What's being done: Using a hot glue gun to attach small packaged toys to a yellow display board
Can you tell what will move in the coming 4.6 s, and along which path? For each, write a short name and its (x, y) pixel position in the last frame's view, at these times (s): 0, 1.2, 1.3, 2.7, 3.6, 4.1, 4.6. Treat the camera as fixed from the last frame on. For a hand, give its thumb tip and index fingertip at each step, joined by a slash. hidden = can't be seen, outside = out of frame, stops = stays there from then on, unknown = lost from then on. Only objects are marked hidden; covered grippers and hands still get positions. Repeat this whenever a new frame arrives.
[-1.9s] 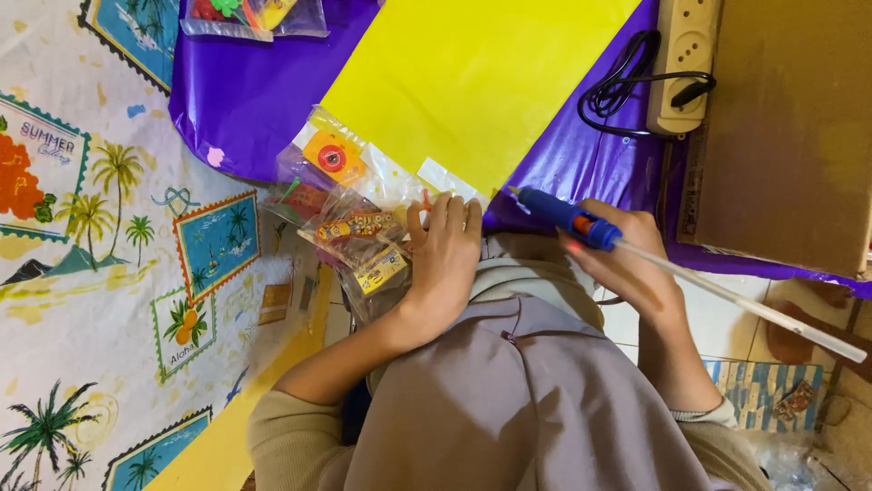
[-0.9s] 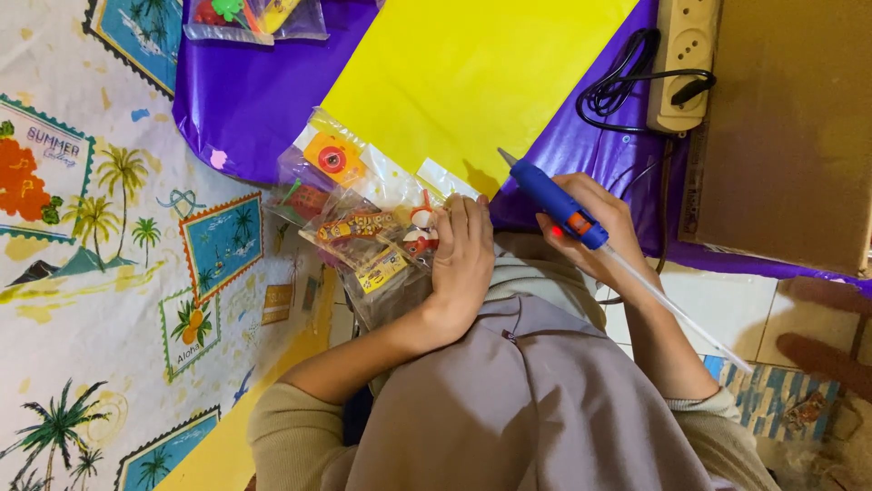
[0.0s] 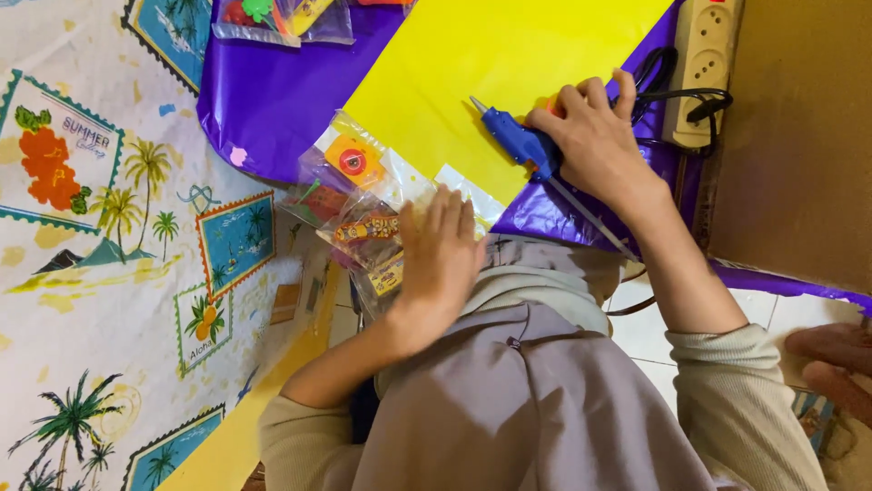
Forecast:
toy packet with red and white figure: (461, 202) (445, 239) stops
left hand: (486, 239)/(465, 202) (480, 213)/(460, 186) (474, 209)/(455, 182) (429, 185)/(436, 159) (452, 189)/(446, 166) (465, 189)/(440, 147) (460, 182)/(440, 164)
right hand: (556, 130)/(536, 123) (533, 241)/(495, 217) (533, 245)/(498, 216) (467, 196)/(451, 173) (518, 214)/(485, 198) (519, 226)/(493, 213) (529, 232)/(504, 222)

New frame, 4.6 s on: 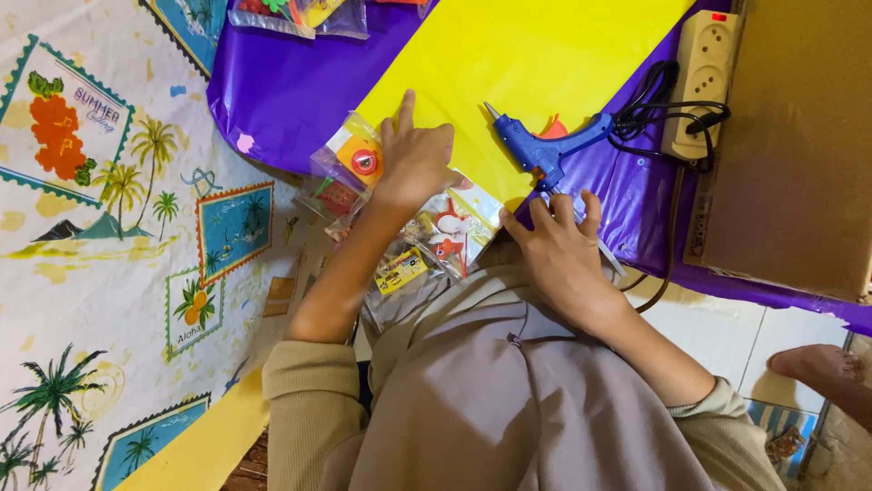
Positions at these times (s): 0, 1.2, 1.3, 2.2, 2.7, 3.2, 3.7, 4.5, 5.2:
toy packet with red and white figure: (452, 232) (452, 232) (452, 232) (457, 231) (429, 234) stops
left hand: (463, 180)/(444, 161) (407, 172)/(413, 164) (418, 178)/(424, 169) (373, 152)/(370, 142) (335, 148)/(347, 147) (411, 178)/(426, 174) (384, 167)/(394, 149) (406, 191)/(416, 170) (374, 156)/(404, 137)
right hand: (531, 231)/(506, 220) (479, 204)/(460, 189) (486, 205)/(462, 192) (465, 265)/(457, 208) (491, 221)/(462, 198) (492, 211)/(460, 195) (481, 210)/(456, 192) (479, 209)/(458, 192) (498, 236)/(469, 201)

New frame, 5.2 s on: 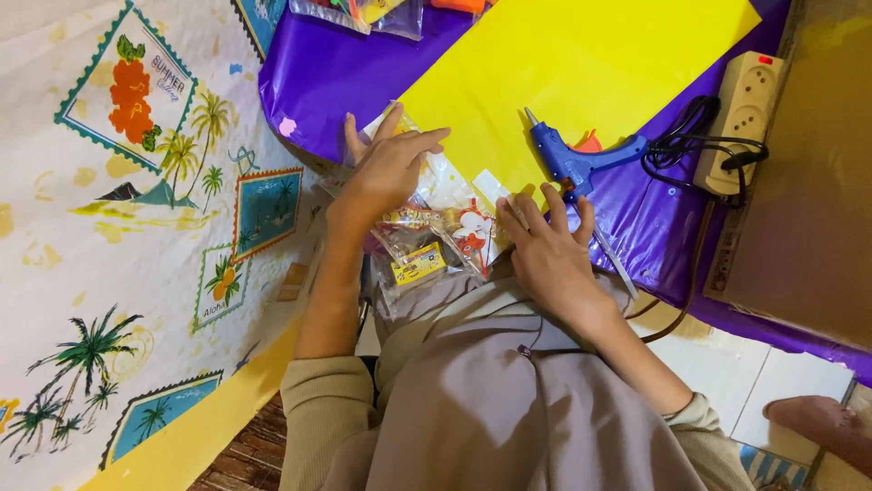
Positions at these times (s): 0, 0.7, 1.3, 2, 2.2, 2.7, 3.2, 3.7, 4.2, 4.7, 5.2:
toy packet with blue box: hidden hidden hidden hidden hidden hidden hidden hidden outside (866, 128) (864, 129)
left hand: (414, 153)/(446, 138) (373, 131)/(378, 128) (367, 157)/(373, 147) (369, 158)/(379, 146) (389, 165)/(400, 151) (469, 193)/(467, 176) (554, 220)/(547, 204) (744, 226)/(832, 197) (726, 225)/outside (709, 223)/(828, 172) (698, 228)/(810, 179)
right hand: (525, 245)/(501, 208) (506, 211)/(488, 186) (518, 230)/(497, 197) (513, 232)/(493, 197) (510, 224)/(488, 193) (509, 227)/(492, 197) (561, 226)/(555, 193) (819, 274)/outside outside (793, 203)/(789, 215) (800, 183)/outside

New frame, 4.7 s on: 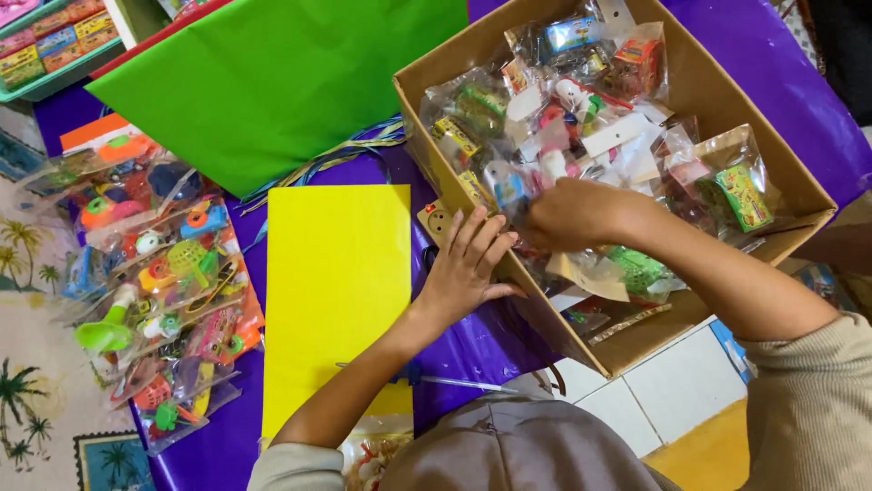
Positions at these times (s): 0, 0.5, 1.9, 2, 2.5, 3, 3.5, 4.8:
blue hot glue gun: (406, 372) (406, 372) (406, 372) (406, 372) (406, 372) (406, 372) (406, 372) (367, 386)
toy packet with blue box: (508, 188) (505, 194) (448, 318) (445, 337) (353, 397) outside outside outside
left hand: (522, 293)/(516, 231) (523, 299)/(517, 239) (457, 346)/(456, 293) (451, 368)/(454, 311) (381, 406)/(382, 369) (296, 481)/(309, 474) (314, 445)/(314, 435) (250, 471)/(274, 474)
right hand: (537, 245)/(553, 239) (522, 236)/(520, 176) (485, 287)/(468, 220) (477, 315)/(458, 253) (410, 396)/(411, 392) (317, 447)/(318, 449) (332, 417)/(324, 425) (382, 374)/(376, 364)

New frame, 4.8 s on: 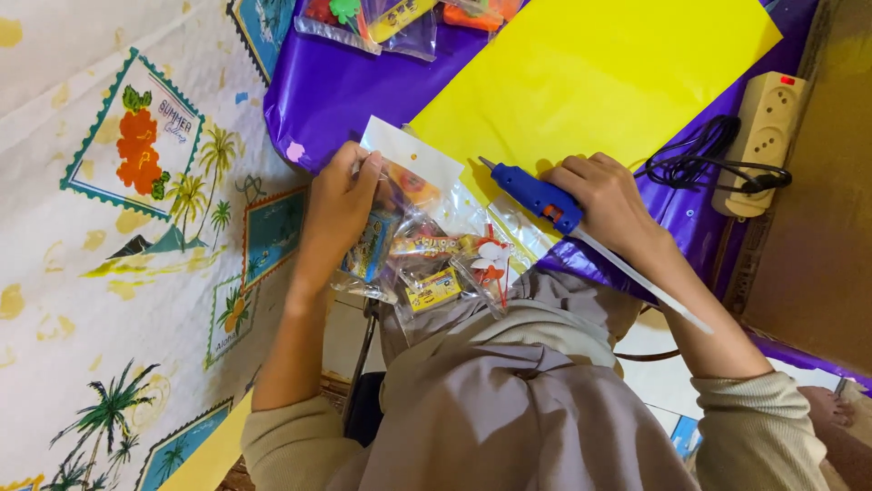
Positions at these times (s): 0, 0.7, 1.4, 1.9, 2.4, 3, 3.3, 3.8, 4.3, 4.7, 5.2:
blue hot glue gun: (538, 198) (525, 195) (525, 194) (524, 197) (523, 198) (523, 196) (524, 196) (522, 196) (524, 197) (519, 186) (544, 135)
left hand: (375, 154)/(384, 178) (369, 169)/(380, 188) (374, 171)/(386, 188) (375, 170)/(386, 188) (375, 171)/(386, 187) (373, 169)/(387, 184) (375, 169)/(388, 186) (376, 167)/(389, 189) (376, 169)/(386, 189) (372, 166)/(380, 188) (385, 175)/(392, 198)
right hand: (542, 198)/(549, 184) (530, 193)/(537, 182) (532, 192)/(536, 180) (534, 195)/(531, 181) (529, 200)/(529, 181) (537, 205)/(530, 175) (539, 208)/(532, 175) (536, 213)/(535, 179) (539, 217)/(542, 186) (530, 210)/(551, 193) (543, 174)/(558, 162)

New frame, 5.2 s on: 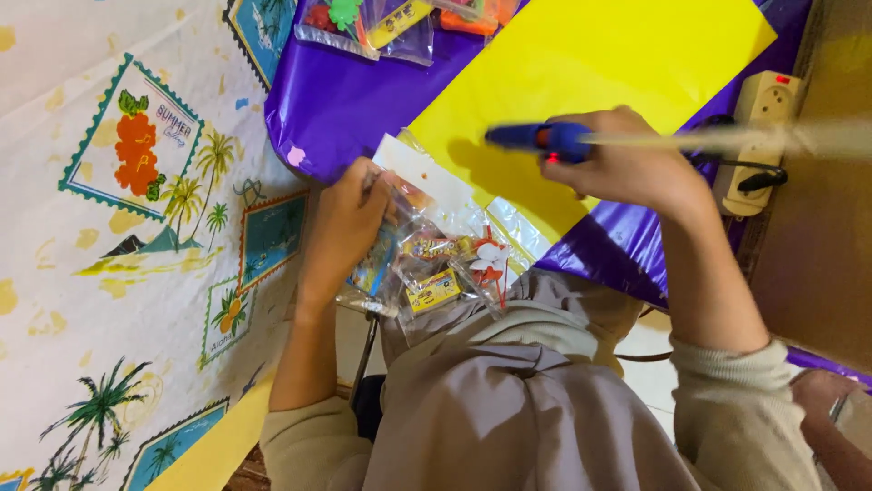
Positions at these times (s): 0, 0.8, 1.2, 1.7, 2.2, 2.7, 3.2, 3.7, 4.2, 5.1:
blue hot glue gun: (545, 139) (518, 181) (510, 178) (503, 177) (503, 175) (503, 174) (502, 171) (516, 151) (533, 138) (537, 218)
toy packet with blue box: (388, 232) (445, 238) (459, 219) (464, 219) (473, 213) (473, 212) (473, 210) (472, 194) (459, 185) (429, 226)
left hand: (389, 176)/(395, 199) (450, 191)/(456, 162) (450, 189)/(460, 171) (452, 187)/(460, 172) (466, 196)/(465, 173) (460, 193)/(462, 167) (460, 196)/(462, 164) (499, 215)/(471, 187) (489, 210)/(469, 193) (458, 167)/(457, 167)
right hand: (543, 176)/(559, 164) (509, 209)/(514, 195) (504, 207)/(514, 188) (502, 212)/(512, 188) (502, 209)/(509, 185) (501, 209)/(509, 186) (501, 209)/(511, 184) (501, 198)/(513, 170) (510, 184)/(524, 162) (535, 237)/(544, 226)

